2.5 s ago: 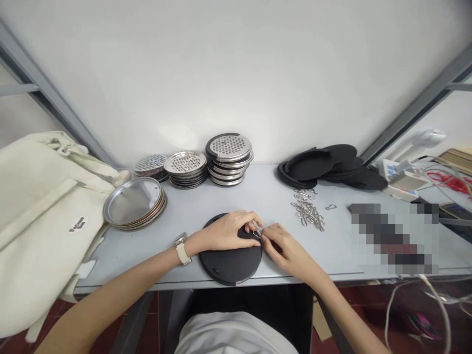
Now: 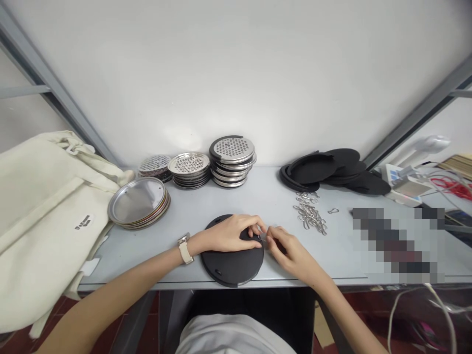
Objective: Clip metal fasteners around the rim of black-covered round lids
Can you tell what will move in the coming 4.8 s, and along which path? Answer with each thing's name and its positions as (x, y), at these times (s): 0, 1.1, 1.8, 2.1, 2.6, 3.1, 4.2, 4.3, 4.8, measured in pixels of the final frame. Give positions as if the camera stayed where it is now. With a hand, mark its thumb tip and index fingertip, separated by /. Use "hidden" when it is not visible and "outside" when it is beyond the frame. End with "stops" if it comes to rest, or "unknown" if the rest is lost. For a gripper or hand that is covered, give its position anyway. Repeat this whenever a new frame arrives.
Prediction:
right hand: (268, 239)/(274, 251) (265, 239)/(267, 251) (265, 241)/(276, 254) (266, 241)/(276, 253) (266, 240)/(272, 253) (265, 243)/(270, 254) (267, 245)/(273, 254) (267, 246)/(273, 254) (271, 250)/(272, 254)

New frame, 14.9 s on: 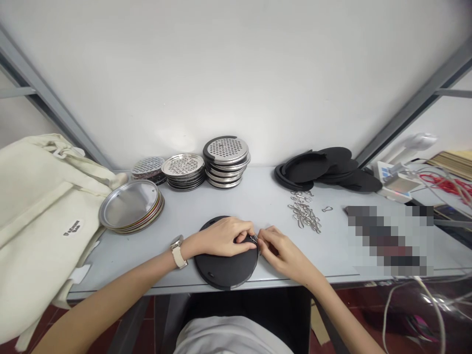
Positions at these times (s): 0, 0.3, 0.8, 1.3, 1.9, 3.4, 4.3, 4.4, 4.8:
left hand: (254, 247)/(250, 242) (254, 247)/(251, 241) (254, 247)/(249, 241) (254, 247)/(249, 242) (255, 248)/(249, 242) (254, 247)/(250, 241) (245, 233)/(245, 235) (246, 232)/(244, 235) (251, 240)/(254, 231)

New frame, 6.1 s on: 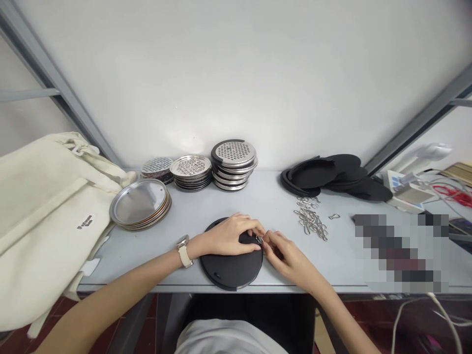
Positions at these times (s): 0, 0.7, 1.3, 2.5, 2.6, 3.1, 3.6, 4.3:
left hand: (260, 248)/(265, 238) (258, 248)/(264, 239) (259, 248)/(264, 242) (260, 248)/(256, 241) (260, 248)/(254, 243) (261, 248)/(253, 245) (259, 248)/(257, 241) (259, 249)/(262, 237)

